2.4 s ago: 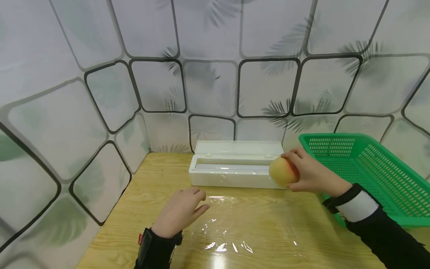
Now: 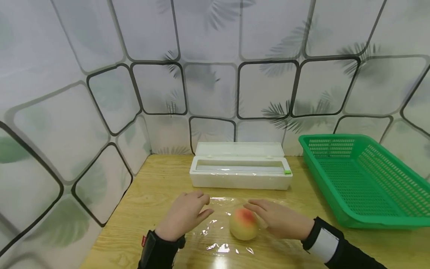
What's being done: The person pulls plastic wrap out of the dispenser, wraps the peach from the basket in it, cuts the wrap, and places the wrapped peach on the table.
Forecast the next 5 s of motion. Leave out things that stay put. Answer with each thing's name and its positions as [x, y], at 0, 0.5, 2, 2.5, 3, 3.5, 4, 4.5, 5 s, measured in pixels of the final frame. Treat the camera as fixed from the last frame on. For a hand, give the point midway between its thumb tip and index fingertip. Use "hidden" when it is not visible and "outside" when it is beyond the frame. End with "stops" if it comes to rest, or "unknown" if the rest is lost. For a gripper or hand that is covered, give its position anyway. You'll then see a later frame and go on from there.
yellow-red peach: [244, 224] [244, 224] [244, 224] [244, 224] [244, 224] [246, 224] [247, 221] [246, 214] [243, 207]
clear plastic wrap sheet: [247, 223] [247, 223] [246, 222] [246, 217] [247, 217] [249, 216] [251, 216] [252, 211] [249, 207]
left hand: [209, 210] [208, 234] [204, 246] [202, 233] [224, 230] [243, 231] [243, 222] [244, 212] [241, 201]
right hand: [256, 216] [289, 254] [292, 248] [290, 239] [290, 239] [290, 239] [291, 238] [294, 223] [296, 212]

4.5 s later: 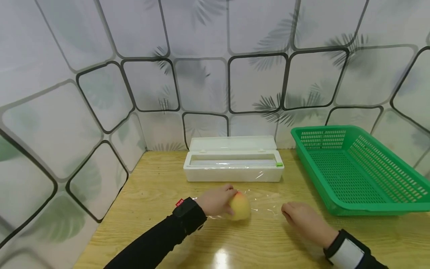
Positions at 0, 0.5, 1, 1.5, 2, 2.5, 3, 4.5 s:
yellow-red peach: [239, 206] [235, 200] [235, 198] [233, 198] [232, 196] [236, 196] [236, 192] [237, 185]
clear plastic wrap sheet: [243, 203] [242, 200] [241, 198] [238, 196] [236, 195] [237, 193] [237, 191] [237, 184]
left hand: [237, 205] [234, 195] [234, 193] [232, 190] [223, 190] [234, 197] [235, 193] [237, 185]
right hand: [284, 214] [287, 203] [252, 207] [242, 201] [239, 199] [239, 197] [238, 192] [235, 185]

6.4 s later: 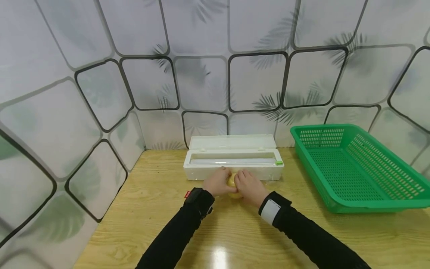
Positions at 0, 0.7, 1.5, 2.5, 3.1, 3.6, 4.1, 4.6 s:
clear plastic wrap sheet: [233, 181] [235, 185] [237, 183] [238, 182] [238, 184] [240, 186] [240, 186] [256, 181]
left hand: [235, 184] [233, 185] [233, 187] [235, 185] [228, 185] [212, 189] [205, 193] [210, 179]
right hand: [238, 185] [236, 187] [237, 187] [238, 185] [250, 184] [266, 186] [270, 185] [280, 164]

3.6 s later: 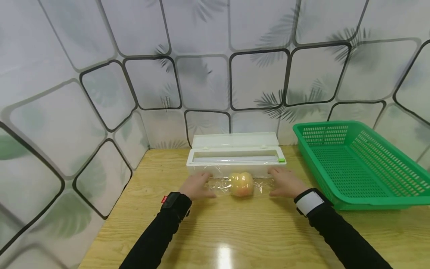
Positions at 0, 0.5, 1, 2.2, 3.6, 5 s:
clear plastic wrap sheet: [241, 183] [241, 183] [291, 168] stops
left hand: [215, 187] [207, 191] [212, 177] [272, 161] [277, 161] [262, 161]
right hand: [269, 184] [272, 183] [282, 161] stops

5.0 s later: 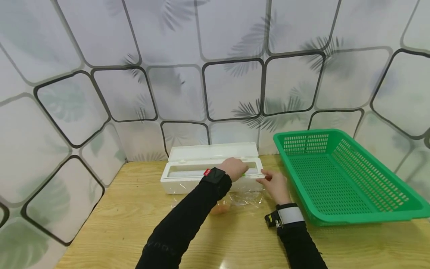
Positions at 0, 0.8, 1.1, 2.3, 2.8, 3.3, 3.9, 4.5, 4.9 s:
clear plastic wrap sheet: [236, 200] [236, 200] [236, 200] [236, 200] [236, 200] [236, 200] [236, 200] [236, 200] [181, 204]
small green slide cutter: hidden [240, 174] [235, 174] hidden hidden hidden hidden hidden [162, 177]
left hand: [240, 173] [236, 175] [230, 175] [186, 179] [182, 179] [167, 178] [164, 179] [181, 177] [202, 184]
right hand: [258, 174] [259, 173] [259, 173] [259, 173] [259, 173] [259, 173] [259, 173] [250, 170] [224, 179]

